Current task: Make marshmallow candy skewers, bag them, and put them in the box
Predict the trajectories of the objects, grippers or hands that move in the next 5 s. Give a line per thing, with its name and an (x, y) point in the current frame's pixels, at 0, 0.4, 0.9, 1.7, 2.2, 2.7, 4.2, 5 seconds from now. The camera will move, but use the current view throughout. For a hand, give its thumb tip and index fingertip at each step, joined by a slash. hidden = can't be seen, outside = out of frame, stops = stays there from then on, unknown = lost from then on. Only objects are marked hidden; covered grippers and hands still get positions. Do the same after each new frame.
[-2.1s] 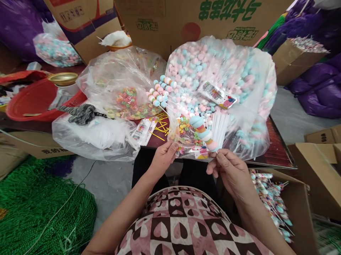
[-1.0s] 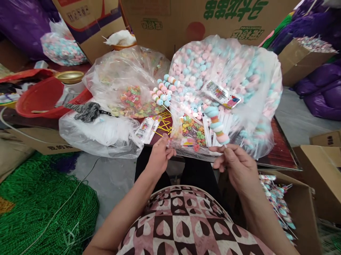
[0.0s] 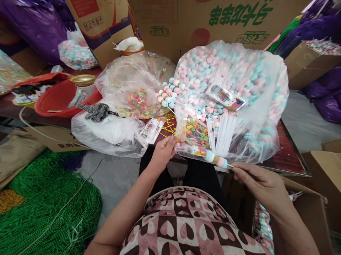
pastel marshmallow candy skewer: (210, 157) (208, 159) (203, 157) (188, 149) (184, 149) (183, 148) (184, 147) (181, 153)
clear printed candy wrapper bag: (189, 149) (190, 152) (186, 148) (172, 137) (173, 133) (172, 133) (166, 130) (164, 137)
left hand: (177, 136)/(177, 146) (182, 138)/(180, 148) (180, 136)/(174, 142) (181, 133)/(184, 133) (188, 137)/(189, 144) (193, 141)/(191, 147) (181, 138)/(186, 136) (170, 130)/(173, 130)
right hand: (234, 169)/(231, 165) (229, 169)/(224, 168) (222, 169)/(220, 168) (205, 165)/(202, 162) (197, 162)/(193, 165) (197, 164)/(192, 163) (199, 162)/(193, 163) (197, 165)/(195, 173)

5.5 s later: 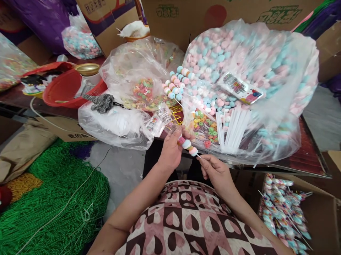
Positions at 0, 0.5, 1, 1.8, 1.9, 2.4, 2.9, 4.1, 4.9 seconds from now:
pastel marshmallow candy skewer: (186, 145) (184, 143) (186, 139) (189, 138) (188, 139) (191, 139) (191, 142) (194, 123) (199, 148)
clear printed candy wrapper bag: (172, 126) (174, 128) (174, 127) (178, 126) (179, 125) (182, 127) (177, 131) (181, 138) (174, 135)
left hand: (183, 127)/(185, 128) (183, 125)/(187, 129) (175, 119)/(179, 118) (179, 123)/(182, 123) (178, 122)/(181, 124) (192, 131)/(195, 131) (175, 124)/(175, 124) (180, 129)/(182, 130) (162, 124)/(165, 122)
right hand: (200, 158)/(197, 159) (199, 155)/(196, 158) (201, 152)/(197, 153) (201, 151)/(198, 153) (200, 152)/(199, 153) (201, 153)/(199, 154) (205, 153)/(202, 154) (196, 141)/(196, 143) (209, 165)/(208, 166)

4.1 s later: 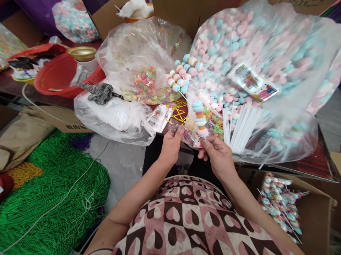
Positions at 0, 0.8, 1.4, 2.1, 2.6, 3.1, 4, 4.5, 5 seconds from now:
pastel marshmallow candy skewer: (200, 120) (203, 146) (201, 147) (216, 133) (196, 132) (175, 145) (185, 134) (182, 141) (193, 134)
clear printed candy wrapper bag: (185, 135) (177, 131) (178, 133) (180, 134) (178, 134) (188, 139) (186, 143) (191, 139) (188, 137)
left hand: (185, 125)/(187, 126) (165, 119)/(168, 117) (169, 118)/(169, 116) (171, 120)/(172, 122) (170, 119)/(170, 120) (183, 135)/(173, 134) (184, 127)/(182, 130) (186, 128)/(180, 134) (176, 123)/(173, 131)
right hand: (201, 139)/(201, 141) (214, 165)/(212, 165) (217, 164)/(214, 162) (224, 153)/(219, 155) (208, 151)/(202, 149) (193, 155)/(189, 158) (201, 148)/(197, 148) (199, 151)/(196, 154) (208, 149)/(204, 147)

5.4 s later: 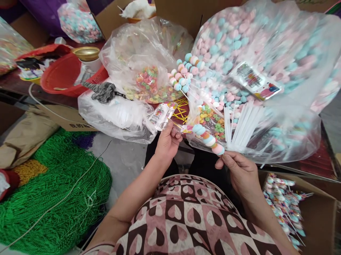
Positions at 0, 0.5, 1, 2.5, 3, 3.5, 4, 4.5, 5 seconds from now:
pastel marshmallow candy skewer: (209, 140) (209, 143) (208, 142) (204, 124) (201, 125) (209, 123) (219, 122) (206, 139) (205, 140)
clear printed candy wrapper bag: (182, 127) (183, 128) (183, 129) (192, 138) (198, 142) (199, 142) (188, 132) (178, 125) (181, 127)
left hand: (172, 119)/(171, 128) (173, 118)/(172, 128) (174, 119)/(172, 127) (189, 127)/(185, 135) (197, 132)/(194, 139) (197, 131)/(192, 141) (179, 122)/(175, 132) (169, 118)/(168, 129) (175, 116)/(170, 126)
right hand: (222, 156)/(219, 154) (224, 158)/(220, 157) (222, 158)/(218, 159) (206, 147)/(206, 141) (206, 145)/(204, 142) (211, 144)/(208, 142) (219, 145)/(213, 143) (215, 155)/(208, 156) (217, 153)/(211, 153)

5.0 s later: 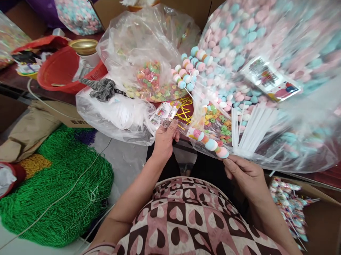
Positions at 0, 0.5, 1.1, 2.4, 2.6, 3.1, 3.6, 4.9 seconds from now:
pastel marshmallow candy skewer: (210, 145) (207, 144) (200, 146) (193, 141) (192, 139) (191, 134) (187, 135) (195, 135)
clear printed candy wrapper bag: (185, 130) (186, 129) (183, 131) (179, 124) (176, 120) (173, 114) (175, 115) (172, 114)
left hand: (179, 118)/(173, 129) (180, 119)/(176, 128) (183, 120)/(178, 129) (200, 129)/(201, 141) (197, 127)/(199, 140) (200, 133)/(199, 127) (193, 128)/(194, 131) (170, 116)/(176, 116)
right hand: (223, 160)/(217, 159) (222, 159)/(216, 158) (214, 160)/(206, 160) (205, 153)/(202, 154) (203, 153)/(200, 152) (205, 153)/(201, 154) (204, 154)/(200, 156) (210, 154)/(205, 157)

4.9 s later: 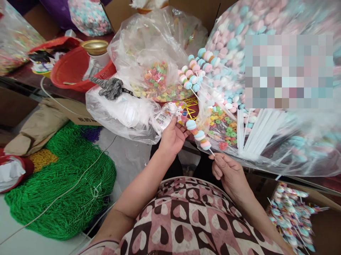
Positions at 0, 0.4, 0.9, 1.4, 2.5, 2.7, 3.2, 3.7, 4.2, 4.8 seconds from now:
pastel marshmallow candy skewer: (199, 135) (209, 132) (214, 113) (214, 122) (216, 117) (216, 124) (215, 140) (212, 145) (214, 147) (199, 135)
clear printed candy wrapper bag: (177, 113) (182, 118) (206, 137) (206, 142) (207, 141) (193, 130) (189, 129) (188, 130) (191, 128) (206, 143)
left hand: (175, 116)/(182, 116) (181, 117)/(185, 121) (211, 137)/(208, 140) (199, 129)/(199, 129) (197, 127)/(193, 133) (180, 117)/(179, 127) (175, 116)/(176, 126) (176, 115)/(175, 124) (178, 115)/(176, 124) (193, 126)/(190, 133)
right hand: (215, 155)/(210, 157) (225, 154)/(220, 154) (216, 141)/(214, 142) (218, 147)/(215, 148) (225, 141)/(223, 139) (227, 148)/(224, 146) (234, 163)/(230, 160) (237, 165)/(233, 162) (241, 167)/(235, 165) (224, 155)/(218, 154)

